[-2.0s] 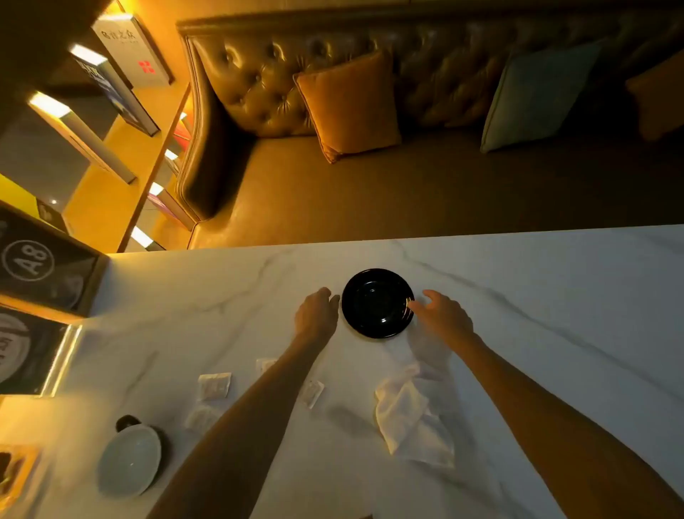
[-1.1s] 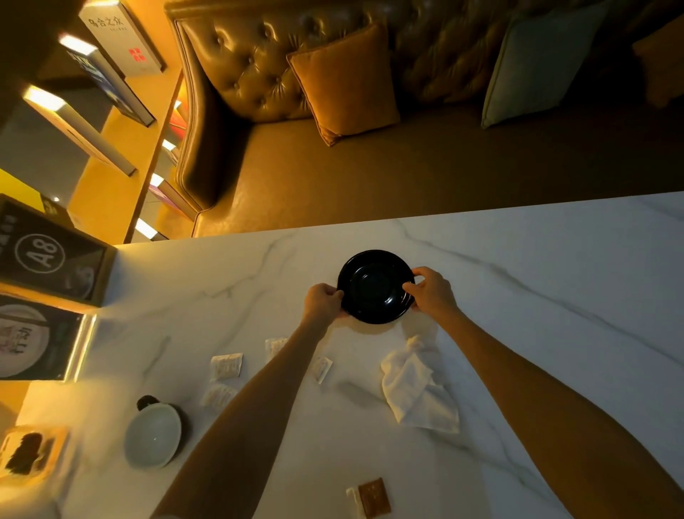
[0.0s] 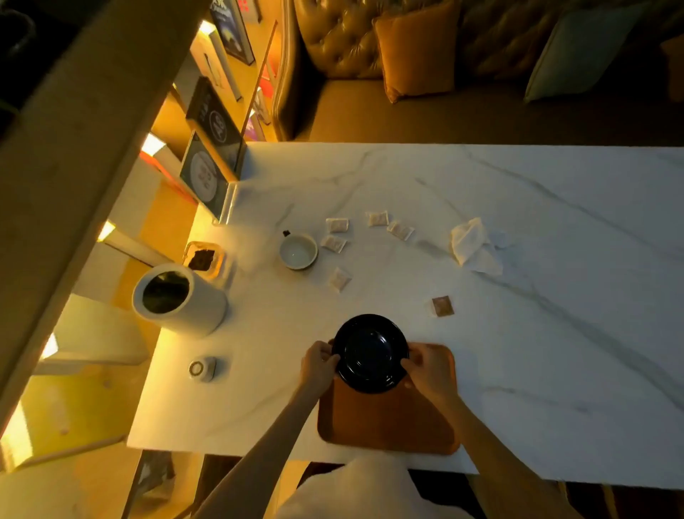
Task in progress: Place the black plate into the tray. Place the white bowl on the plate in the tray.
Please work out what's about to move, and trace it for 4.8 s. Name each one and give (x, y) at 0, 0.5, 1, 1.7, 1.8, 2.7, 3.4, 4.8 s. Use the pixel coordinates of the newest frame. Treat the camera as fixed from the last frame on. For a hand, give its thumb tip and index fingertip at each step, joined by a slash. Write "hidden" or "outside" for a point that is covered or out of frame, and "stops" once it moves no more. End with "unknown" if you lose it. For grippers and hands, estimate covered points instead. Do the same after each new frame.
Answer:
black plate: (370, 353) (363, 390) stops
left hand: (336, 357)/(334, 356) (330, 396)/(329, 393) (328, 398)/(327, 394) (328, 400)/(328, 393) (328, 399)/(328, 392) (316, 380)/(314, 381) (322, 373)/(308, 363) (283, 252)/(276, 247)
right hand: (403, 359)/(402, 349) (392, 397)/(394, 388) (391, 395)/(394, 386) (394, 393)/(396, 384) (394, 394)/(396, 386) (414, 390)/(424, 379) (428, 365)/(440, 343) (304, 237)/(306, 237)

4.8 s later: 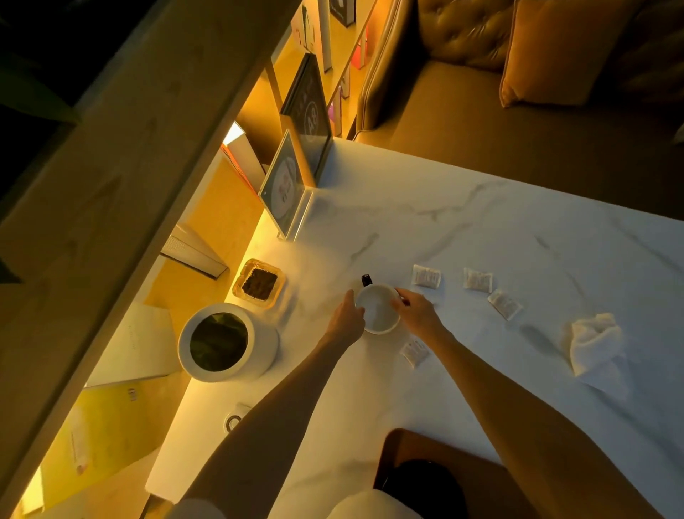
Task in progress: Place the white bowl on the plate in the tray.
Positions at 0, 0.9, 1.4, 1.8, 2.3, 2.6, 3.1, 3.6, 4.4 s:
white bowl with black handle: (377, 308) (435, 460) outside outside outside outside stops
left hand: (361, 307)/(352, 292) (416, 464)/(418, 439) outside outside outside/(399, 503) outside/(402, 498) stops
right hand: (392, 296)/(391, 290) (453, 487)/(455, 448) outside outside outside/(449, 515) outside/(454, 515) stops

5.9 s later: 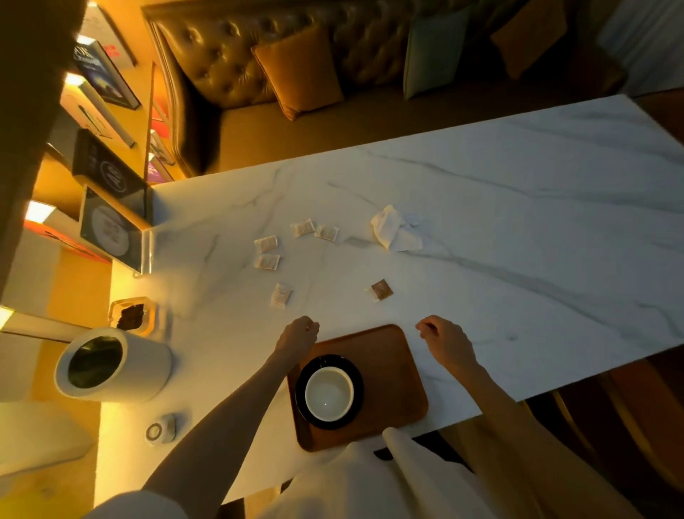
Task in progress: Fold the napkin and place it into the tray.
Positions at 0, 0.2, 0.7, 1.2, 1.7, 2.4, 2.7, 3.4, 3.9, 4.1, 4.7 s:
white cloth napkin: (395, 229) (395, 229) (395, 229) (392, 228) (382, 213) outside outside outside outside outside outside
left hand: (317, 323)/(315, 330) (335, 313)/(333, 319) (368, 257)/(365, 266) (396, 241)/(378, 238) (372, 190)/(372, 192) outside outside outside outside outside outside
right hand: (423, 325)/(419, 328) (435, 311)/(432, 316) (418, 240)/(419, 245) (403, 219)/(404, 216) (380, 193)/(380, 198) outside outside outside outside outside outside

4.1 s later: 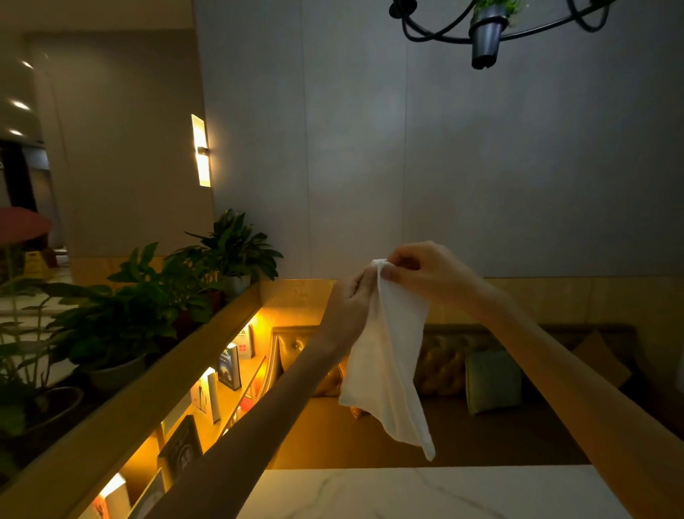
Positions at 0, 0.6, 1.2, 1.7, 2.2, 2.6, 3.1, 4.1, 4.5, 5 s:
white cloth napkin: (387, 351) (380, 351) (412, 316) (380, 289) (375, 316) (379, 337) (384, 343) (381, 389) (384, 395) (388, 384)
left hand: (374, 268)/(392, 279) (373, 277)/(382, 269) (382, 376)/(389, 351) (311, 290)/(314, 287) (307, 295)/(311, 293) (311, 309)/(314, 314) (318, 317)/(324, 321) (372, 346)/(381, 356) (377, 350)/(390, 364) (375, 367)/(372, 348)
right hand: (379, 267)/(382, 269) (369, 266)/(375, 259) (398, 225)/(401, 224) (437, 230)/(443, 228) (442, 278)/(440, 274) (438, 303)/(434, 302) (448, 311)/(452, 308) (381, 355)/(379, 342) (383, 355)/(383, 345) (384, 348)/(393, 330)

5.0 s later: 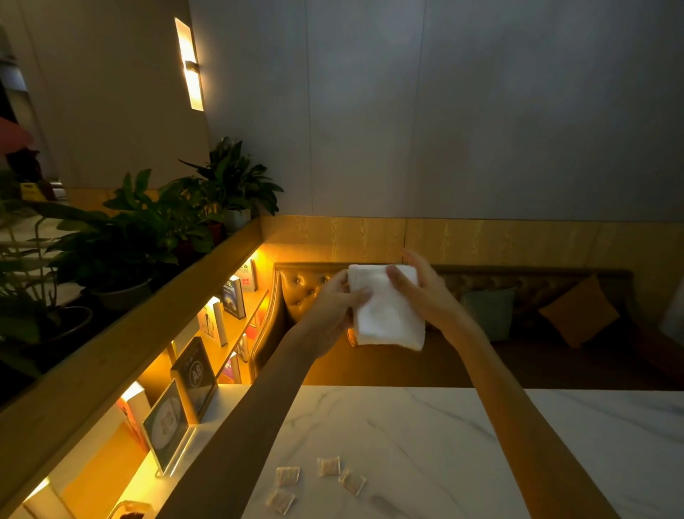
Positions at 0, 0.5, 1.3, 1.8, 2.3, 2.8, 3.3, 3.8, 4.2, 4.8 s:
white cloth napkin: (386, 306) (372, 304) (373, 321) (379, 323) (385, 307) (381, 347) (359, 396) (367, 511) outside outside
left hand: (374, 288)/(372, 272) (332, 306)/(348, 304) (356, 321)/(352, 296) (342, 314)/(357, 302) (344, 300)/(357, 300) (358, 337)/(361, 332) (332, 389)/(323, 376) (335, 495)/(336, 490) outside outside
right hand: (384, 271)/(394, 256) (399, 288)/(396, 280) (398, 307)/(389, 302) (411, 310)/(404, 300) (422, 295)/(419, 304) (407, 341)/(400, 331) (388, 394)/(396, 381) (402, 506)/(405, 493) outside outside

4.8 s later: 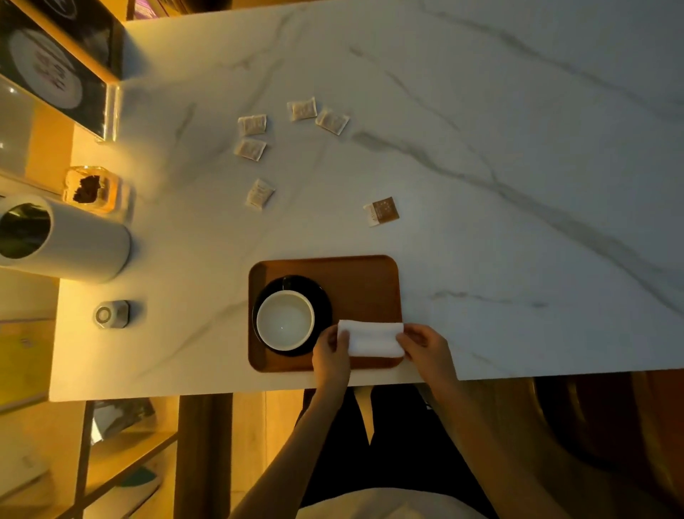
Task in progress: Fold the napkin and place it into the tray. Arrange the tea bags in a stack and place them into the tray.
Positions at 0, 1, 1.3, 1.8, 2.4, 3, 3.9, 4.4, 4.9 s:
brown and white sachet: (382, 211) (382, 211) (382, 211) (382, 211) (382, 211) (382, 211) (382, 211) (382, 210) (303, 191)
left hand: (344, 327)/(337, 326) (365, 387)/(362, 352) (363, 390)/(354, 349) (354, 387)/(348, 343) (362, 376)/(353, 333) (358, 374)/(358, 335) (364, 197)/(358, 198) (369, 208)/(365, 198) (290, 188)/(291, 191)
right hand: (399, 334)/(403, 328) (391, 358)/(396, 342) (381, 385)/(386, 349) (379, 383)/(385, 345) (375, 370)/(385, 335) (389, 353)/(390, 332) (403, 201)/(403, 205) (386, 204)/(391, 195) (306, 185)/(308, 175)

